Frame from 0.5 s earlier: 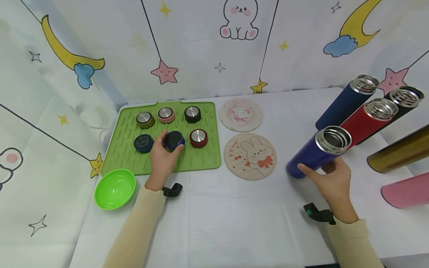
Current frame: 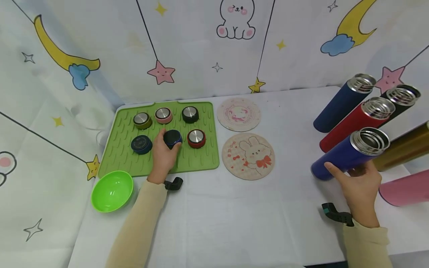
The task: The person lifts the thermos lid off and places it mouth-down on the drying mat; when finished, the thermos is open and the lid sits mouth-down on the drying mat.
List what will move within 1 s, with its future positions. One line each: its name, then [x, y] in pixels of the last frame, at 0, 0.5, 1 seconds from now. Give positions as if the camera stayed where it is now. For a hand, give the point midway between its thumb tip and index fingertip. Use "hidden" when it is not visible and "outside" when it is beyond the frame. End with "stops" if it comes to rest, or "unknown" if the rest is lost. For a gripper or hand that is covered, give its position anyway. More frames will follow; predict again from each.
blue thermos bottle: [347, 154] [363, 160] hidden
right hand: [344, 156] [356, 162] unknown

